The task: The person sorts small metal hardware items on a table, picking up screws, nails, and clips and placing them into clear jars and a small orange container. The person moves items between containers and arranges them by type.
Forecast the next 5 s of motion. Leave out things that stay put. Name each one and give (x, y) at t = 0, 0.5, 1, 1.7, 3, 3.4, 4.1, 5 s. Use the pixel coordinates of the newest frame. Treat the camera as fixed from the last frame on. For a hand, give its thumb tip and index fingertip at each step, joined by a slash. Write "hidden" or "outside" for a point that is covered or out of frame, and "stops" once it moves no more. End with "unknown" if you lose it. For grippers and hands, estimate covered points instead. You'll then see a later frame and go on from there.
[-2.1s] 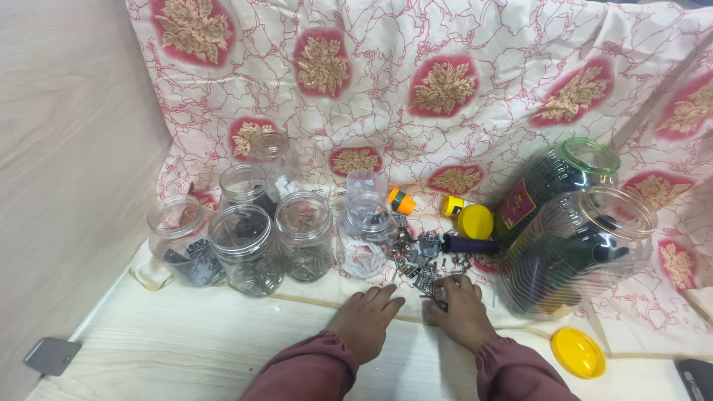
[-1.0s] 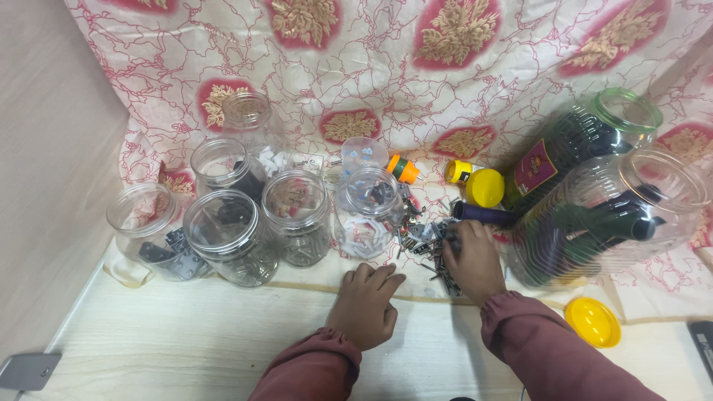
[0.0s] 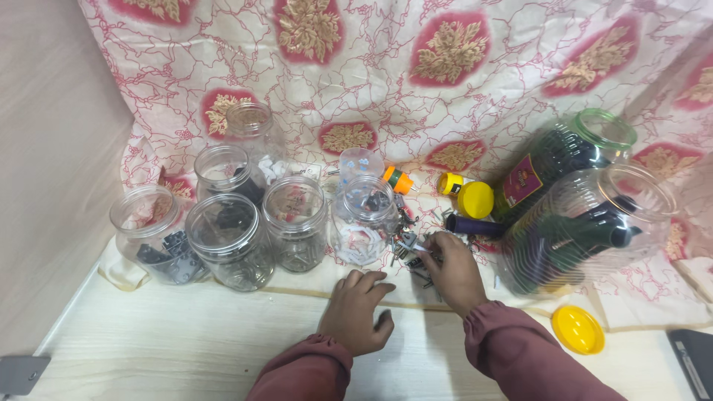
small white cable clip with nail: (418, 247) (393, 286) (374, 272) (390, 214) (373, 191) hidden hidden hidden
left hand: (383, 317)/(390, 291) (393, 312)/(383, 309) (377, 276)/(369, 272) (393, 223)/(387, 209) (370, 198)/(362, 175) (381, 238)/(389, 220) (392, 308)/(402, 293) (395, 306)/(399, 285)
right hand: (419, 254)/(429, 248) (400, 293)/(402, 286) (380, 282)/(382, 269) (404, 226)/(402, 215) (382, 205)/(381, 186) (412, 244)/(413, 232) (438, 247)/(441, 231) (443, 237)/(445, 230)

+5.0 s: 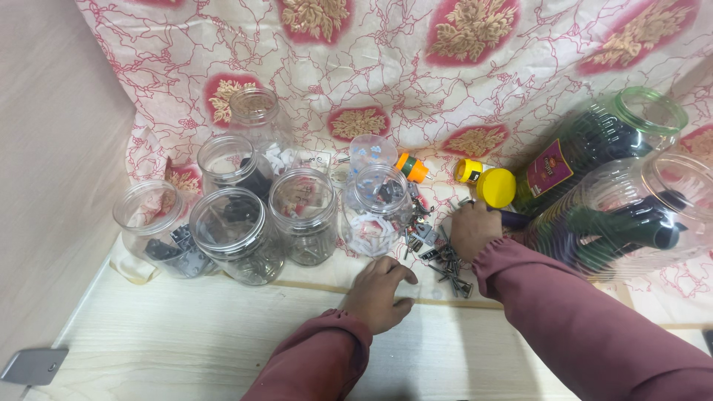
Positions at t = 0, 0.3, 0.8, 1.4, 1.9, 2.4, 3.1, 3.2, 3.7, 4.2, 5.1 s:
dark purple plastic cone: (511, 221) (515, 222) (503, 232) (511, 233) (518, 233) stops
small white cable clip with nail: hidden hidden hidden hidden hidden hidden (470, 212) (472, 218) (455, 220) (444, 209) (415, 202)
left hand: (408, 304)/(412, 282) (410, 304)/(412, 281) (411, 304)/(414, 281) (403, 295)/(413, 281) (405, 295)/(414, 281) (404, 295)/(414, 281) (407, 305)/(415, 286) (413, 306)/(419, 289) (434, 267)/(436, 249) (437, 240)/(438, 225) (409, 209)/(412, 197)
right hand: (459, 229)/(461, 221) (464, 232)/(463, 222) (462, 259)/(459, 253) (475, 218)/(478, 208) (466, 220)/(464, 204) (461, 219)/(465, 213) (470, 218)/(475, 198) (465, 225)/(467, 206) (449, 230)/(449, 212) (445, 217)/(442, 196) (423, 207)/(417, 193)

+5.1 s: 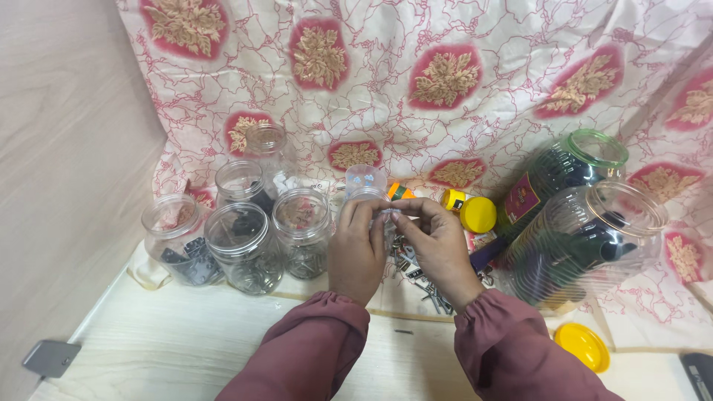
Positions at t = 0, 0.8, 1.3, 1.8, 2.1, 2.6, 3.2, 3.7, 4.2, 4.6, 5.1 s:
left hand: (381, 214)/(384, 205) (379, 215)/(374, 199) (385, 213)/(360, 175) (403, 274)/(413, 250) (386, 307)/(406, 283) (400, 321)/(399, 281) (406, 327)/(395, 280) (407, 327)/(394, 276) (403, 329)/(392, 297) (404, 329)/(395, 297) (402, 303)/(397, 297)
right hand: (397, 218)/(393, 208) (388, 215)/(380, 205) (395, 213)/(389, 184) (426, 252)/(437, 222) (433, 294)/(447, 262) (428, 306)/(436, 274) (420, 296)/(434, 282) (420, 294)/(432, 273) (419, 274)/(431, 260) (420, 279)/(425, 261) (423, 282)/(419, 272)

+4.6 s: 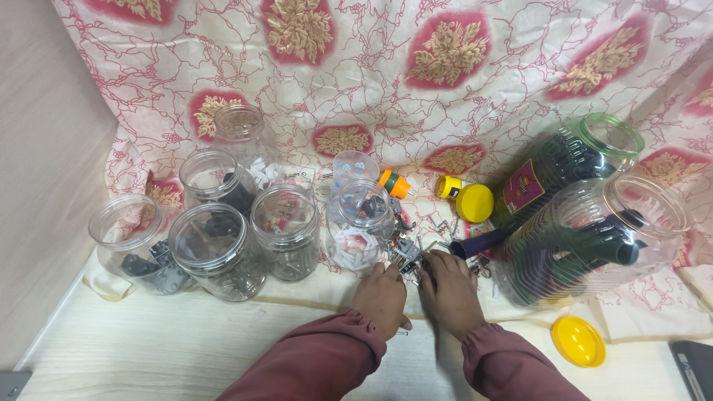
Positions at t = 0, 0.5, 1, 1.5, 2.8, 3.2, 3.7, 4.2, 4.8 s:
metal screwdriver bit: hidden hidden hidden hidden (414, 223) (407, 214) (440, 248) (450, 241) hidden
left hand: (406, 329)/(395, 294) (403, 301)/(398, 294) (385, 303)/(390, 302) (385, 300)/(393, 291) (412, 235)/(406, 225) (398, 226)/(390, 225) (428, 299)/(421, 295) (407, 280)/(415, 267) (374, 274)/(378, 250)
right hand: (422, 275)/(426, 255) (426, 279)/(421, 268) (425, 278)/(422, 269) (423, 279)/(425, 271) (427, 222)/(413, 218) (423, 215)/(413, 218) (452, 246)/(440, 246) (468, 241)/(446, 232) (419, 210)/(429, 202)

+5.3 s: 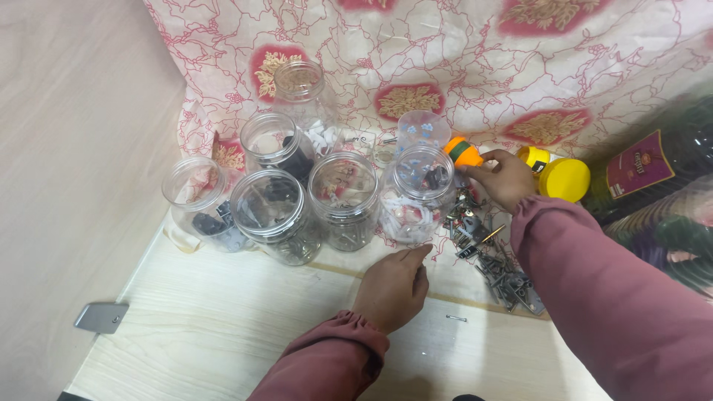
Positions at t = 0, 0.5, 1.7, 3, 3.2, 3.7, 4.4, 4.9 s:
orange screwdriver bit holder: (463, 154) (484, 228) (532, 179) (550, 187) (549, 191) (540, 197) (459, 259) (450, 284)
metal screwdriver bit: hidden hidden (540, 209) (561, 174) (562, 182) (552, 182) (470, 254) hidden
left hand: (421, 272)/(428, 247) (471, 265)/(473, 238) (524, 188)/(489, 141) (521, 196)/(506, 130) (520, 198)/(507, 130) (517, 205)/(504, 142) (453, 264)/(442, 221) (446, 289)/(435, 251)
right hand: (462, 172)/(483, 160) (478, 230)/(493, 212) (569, 213)/(560, 180) (583, 184)/(579, 162) (577, 188)/(603, 158) (560, 186)/(600, 153) (472, 257)/(500, 251) (524, 262)/(523, 254)

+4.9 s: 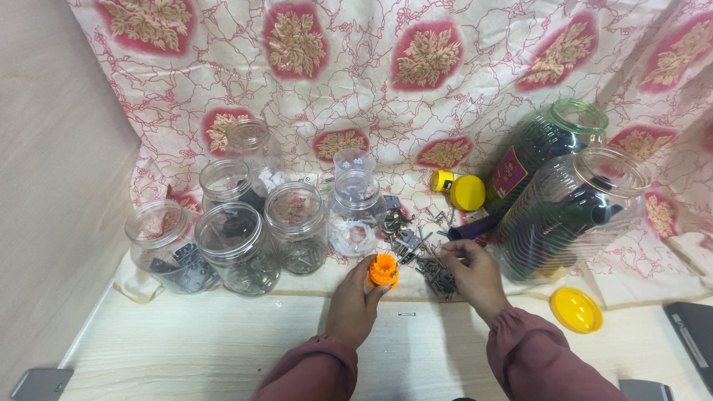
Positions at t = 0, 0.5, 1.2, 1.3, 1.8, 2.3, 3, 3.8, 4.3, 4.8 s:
metal screwdriver bit: hidden hidden hidden hidden (433, 261) (413, 258) (424, 242) (399, 260) stops
left hand: (384, 285)/(371, 255) (384, 291)/(374, 260) (380, 290)/(370, 261) (380, 291)/(369, 262) (376, 290)/(367, 260) (383, 290)/(372, 260) (385, 289)/(376, 259) (394, 290)/(378, 262) (392, 291)/(374, 270) (389, 290)/(373, 264)
right hand: (441, 254)/(440, 248) (473, 270)/(471, 257) (464, 267)/(463, 260) (465, 267)/(463, 256) (433, 263)/(442, 260) (416, 260)/(418, 256) (434, 242)/(429, 241) (407, 265)/(403, 254) (403, 270)/(403, 259) (406, 274)/(403, 255)

